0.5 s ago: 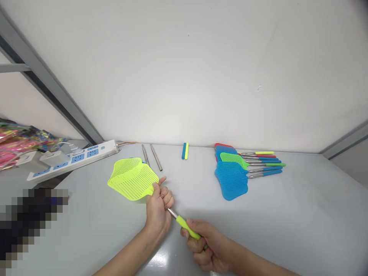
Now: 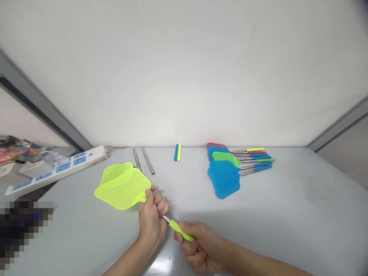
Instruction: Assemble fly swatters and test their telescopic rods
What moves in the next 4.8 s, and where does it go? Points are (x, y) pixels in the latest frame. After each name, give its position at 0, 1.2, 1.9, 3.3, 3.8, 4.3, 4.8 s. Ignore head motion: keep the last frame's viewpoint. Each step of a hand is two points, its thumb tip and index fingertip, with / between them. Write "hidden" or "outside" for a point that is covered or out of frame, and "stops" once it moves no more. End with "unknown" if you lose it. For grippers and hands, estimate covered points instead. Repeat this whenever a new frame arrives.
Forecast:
neon yellow telescopic fly swatter: (147, 200) (147, 204) (162, 187) (191, 181) (190, 181) (188, 183) (186, 184)
left hand: (151, 187)/(157, 188) (155, 193)/(161, 202) (161, 181)/(172, 185) (167, 126)/(176, 146) (178, 127)/(177, 147) (172, 129)/(173, 149) (168, 132)/(170, 151)
right hand: (183, 224)/(183, 241) (185, 224)/(187, 243) (191, 219)/(188, 238) (183, 227)/(201, 243) (183, 225)/(201, 242) (183, 225)/(201, 243) (181, 231)/(200, 245)

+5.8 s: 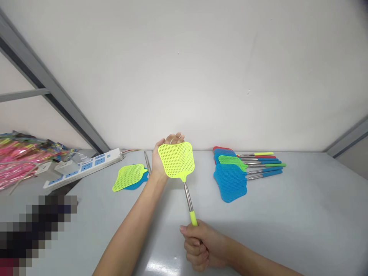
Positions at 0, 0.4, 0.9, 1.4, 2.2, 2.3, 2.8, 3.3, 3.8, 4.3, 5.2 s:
neon yellow telescopic fly swatter: (185, 183) (184, 184) (183, 185) (179, 184) (159, 199) (160, 200) (178, 193) (192, 182) (193, 188) (198, 187) (204, 202)
left hand: (166, 138)/(172, 137) (155, 145)/(178, 139) (160, 154)/(193, 154) (158, 154)/(190, 154) (156, 158)/(150, 165) (155, 157)/(150, 165) (152, 159)/(145, 175) (162, 158)/(168, 157) (192, 192)/(194, 193) (197, 192)/(202, 194) (201, 202)/(199, 210)
right hand: (184, 229)/(200, 242) (183, 231)/(196, 246) (182, 232)/(196, 249) (183, 222)/(194, 246) (189, 214)/(186, 248) (191, 215)/(188, 245) (217, 188)/(209, 191) (237, 180)/(224, 180) (232, 185)/(220, 185) (225, 179)/(217, 180) (203, 198)/(212, 210)

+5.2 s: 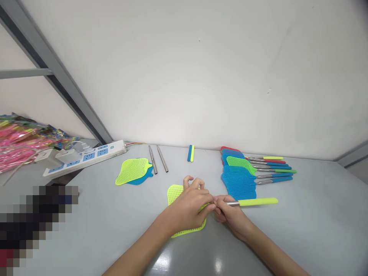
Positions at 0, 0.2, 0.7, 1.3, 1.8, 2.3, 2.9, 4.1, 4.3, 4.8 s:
neon yellow telescopic fly swatter: (214, 205) (214, 204) (215, 206) (216, 204) (222, 191) (226, 192) (228, 194) (228, 188) (225, 187) (228, 196)
left hand: (212, 205)/(209, 213) (212, 205)/(209, 213) (213, 207)/(211, 216) (214, 206)/(210, 212) (192, 173)/(185, 162) (202, 180)/(194, 168) (204, 184)/(196, 167) (202, 182)/(194, 167) (202, 181)/(193, 168) (207, 191)/(196, 176)
right hand: (213, 200)/(222, 213) (213, 198)/(223, 213) (214, 201)/(225, 215) (216, 196)/(226, 210) (226, 186)/(232, 201) (227, 185)/(234, 202) (227, 186)/(236, 204) (258, 176)/(253, 188) (264, 175)/(266, 181) (262, 184)/(269, 195)

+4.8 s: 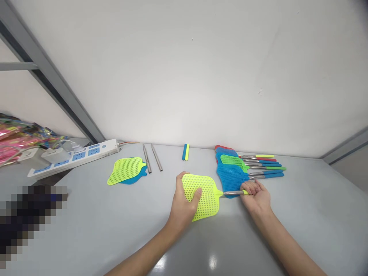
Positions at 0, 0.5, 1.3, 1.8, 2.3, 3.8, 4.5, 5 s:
neon yellow telescopic fly swatter: (221, 193) (215, 188) (209, 205) (211, 211) (210, 212) (204, 199) (210, 199) (211, 194)
left hand: (200, 188)/(190, 175) (193, 179)/(183, 163) (211, 207)/(206, 218) (213, 212)/(207, 225) (213, 213)/(206, 225) (203, 201)/(198, 211) (200, 205)/(195, 215) (192, 198)/(188, 209)
right hand: (253, 181)/(260, 191) (252, 181)/(258, 192) (249, 179)/(252, 193) (249, 176)/(253, 191) (250, 175)/(255, 189) (246, 173)/(244, 186) (221, 186)/(235, 200) (221, 183)/(235, 198)

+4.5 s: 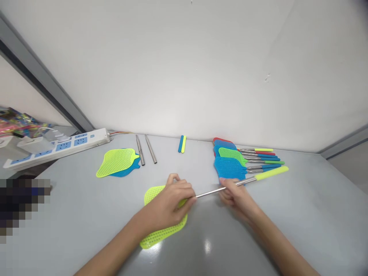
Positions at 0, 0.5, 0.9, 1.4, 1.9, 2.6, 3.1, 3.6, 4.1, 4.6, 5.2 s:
neon yellow telescopic fly swatter: (206, 194) (207, 189) (204, 189) (200, 197) (199, 194) (198, 188) (199, 187) (194, 184) (190, 181) (185, 189) (184, 191)
left hand: (195, 201)/(189, 211) (187, 193)/(182, 205) (183, 192)/(196, 189) (198, 198)/(194, 200) (194, 191)/(191, 200) (186, 183)/(180, 190) (187, 184)/(184, 190) (184, 182)/(185, 181) (185, 183)/(188, 177) (197, 198)/(204, 195) (198, 196)/(196, 198)
right hand: (218, 181)/(232, 196) (218, 178)/(232, 193) (215, 178)/(226, 195) (205, 189)/(210, 208) (207, 188)/(213, 206) (211, 185)/(219, 201) (213, 184)/(221, 201) (218, 179)/(223, 199) (217, 182)/(221, 198) (208, 189)/(208, 207) (207, 188)/(211, 207)

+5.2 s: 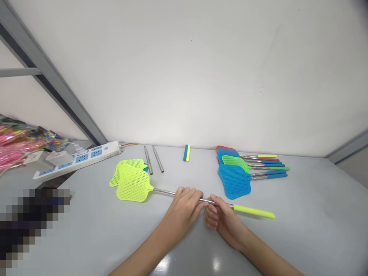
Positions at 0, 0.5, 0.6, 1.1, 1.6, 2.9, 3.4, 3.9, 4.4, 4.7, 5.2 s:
neon yellow telescopic fly swatter: (191, 197) (190, 200) (190, 200) (187, 202) (189, 200) (184, 196) (184, 196) (184, 195) (185, 192) (183, 190) (180, 187)
left hand: (205, 202)/(202, 205) (207, 204)/(199, 212) (206, 204)/(198, 213) (202, 205)/(195, 214) (200, 202)/(192, 211) (190, 192)/(182, 204) (190, 190)/(181, 202) (189, 188)/(180, 200) (186, 184)/(178, 198) (185, 183)/(176, 197) (182, 181)/(172, 194)
right hand: (213, 194)/(217, 213) (210, 201)/(218, 215) (210, 201)/(218, 214) (209, 203)/(220, 218) (208, 203)/(217, 221) (209, 205)/(214, 220) (209, 205)/(215, 219) (211, 201)/(221, 216) (218, 200)/(231, 213) (220, 196)/(234, 207) (223, 193)/(237, 205)

